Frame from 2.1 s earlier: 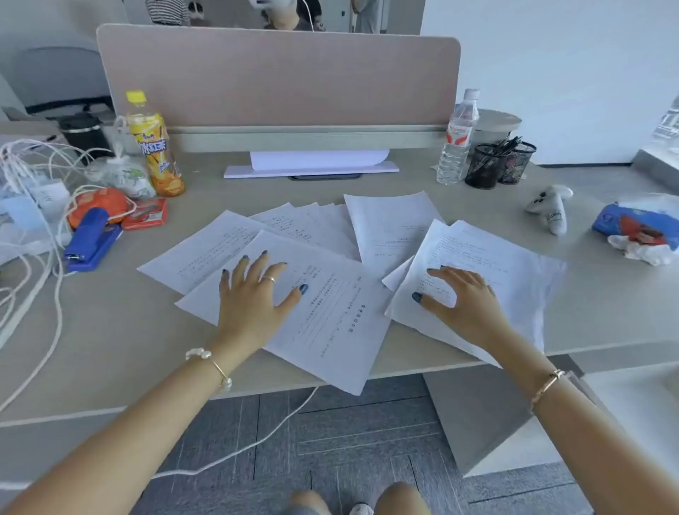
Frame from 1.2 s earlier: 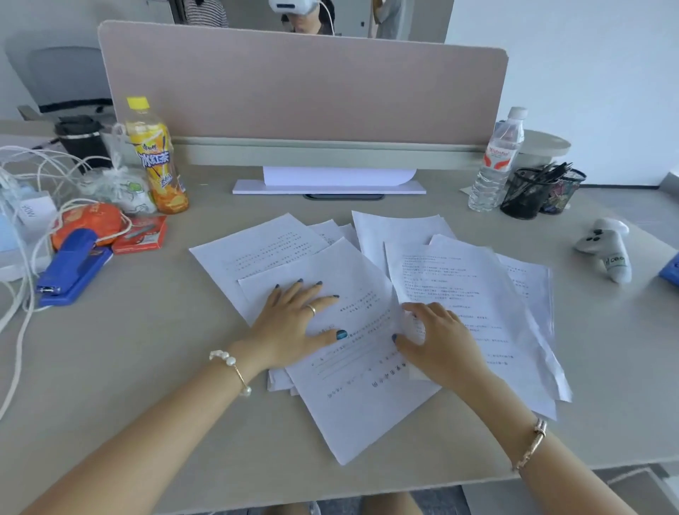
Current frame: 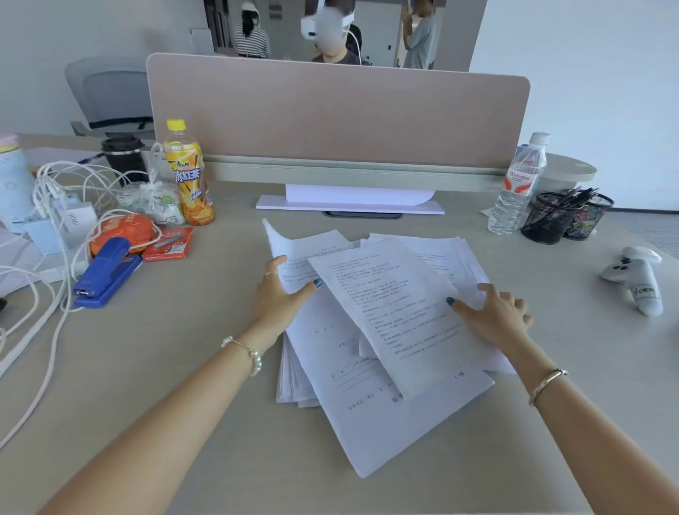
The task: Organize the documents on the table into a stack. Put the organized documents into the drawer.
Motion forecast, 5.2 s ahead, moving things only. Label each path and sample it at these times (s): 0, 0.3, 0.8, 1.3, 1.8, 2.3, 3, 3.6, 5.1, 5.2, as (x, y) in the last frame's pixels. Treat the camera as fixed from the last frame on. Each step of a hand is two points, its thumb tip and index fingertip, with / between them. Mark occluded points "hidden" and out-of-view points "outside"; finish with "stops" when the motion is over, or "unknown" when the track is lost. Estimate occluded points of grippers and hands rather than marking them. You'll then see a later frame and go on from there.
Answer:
stack of printed white papers: (382, 324) (367, 322) (360, 318) (392, 242) (414, 177) (408, 198) (412, 174) (400, 208) (405, 229) (410, 218)
left hand: (318, 279)/(287, 255) (331, 268)/(306, 251) (320, 277)/(280, 265) (360, 244)/(360, 222) (366, 224)/(341, 195) (363, 199)/(345, 186) (366, 194)/(351, 169) (308, 176)/(303, 216) (371, 251)/(369, 234) (373, 248)/(368, 233)
right hand: (451, 299)/(478, 286) (407, 314)/(415, 297) (399, 320)/(418, 283) (428, 280)/(432, 258) (430, 250)/(463, 217) (453, 228)/(466, 209) (438, 241)/(463, 196) (445, 258)/(450, 231) (439, 261)/(446, 244) (443, 263)/(452, 248)

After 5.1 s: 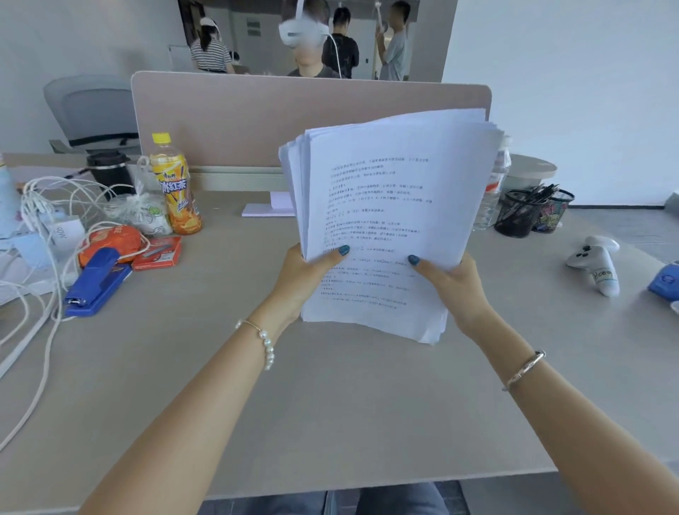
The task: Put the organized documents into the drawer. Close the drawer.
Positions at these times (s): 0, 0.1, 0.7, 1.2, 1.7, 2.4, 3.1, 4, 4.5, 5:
stack of printed white papers: (382, 225) (386, 215) (573, 265) outside outside outside outside outside stops
left hand: (351, 245)/(349, 230) (353, 242)/(347, 229) (516, 270)/(504, 255) outside outside outside outside outside outside outside
right hand: (414, 252)/(419, 236) (417, 254)/(424, 239) (648, 312)/(645, 290) outside outside outside outside outside outside outside

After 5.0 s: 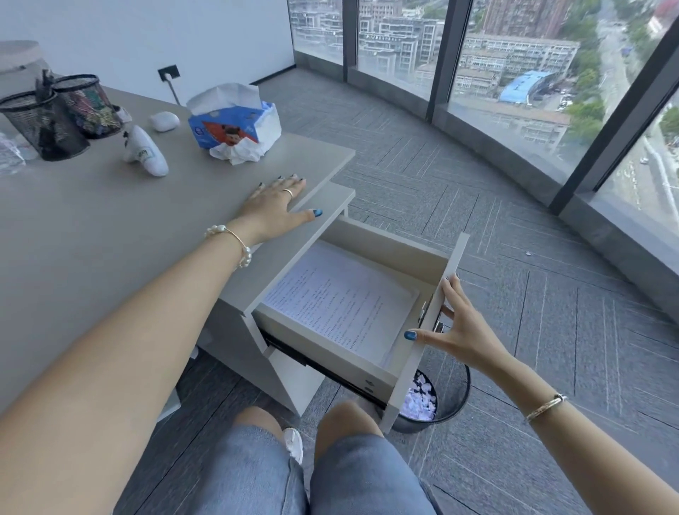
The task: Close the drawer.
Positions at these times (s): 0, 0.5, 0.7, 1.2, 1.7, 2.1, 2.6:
gray cabinet drawer: (350, 313) (337, 299) (332, 293) (310, 277) (306, 266) stops
right hand: (408, 336)/(442, 273) (360, 312)/(401, 257) (340, 300)/(382, 250) (302, 285)/(336, 233) (290, 277)/(322, 232) stops

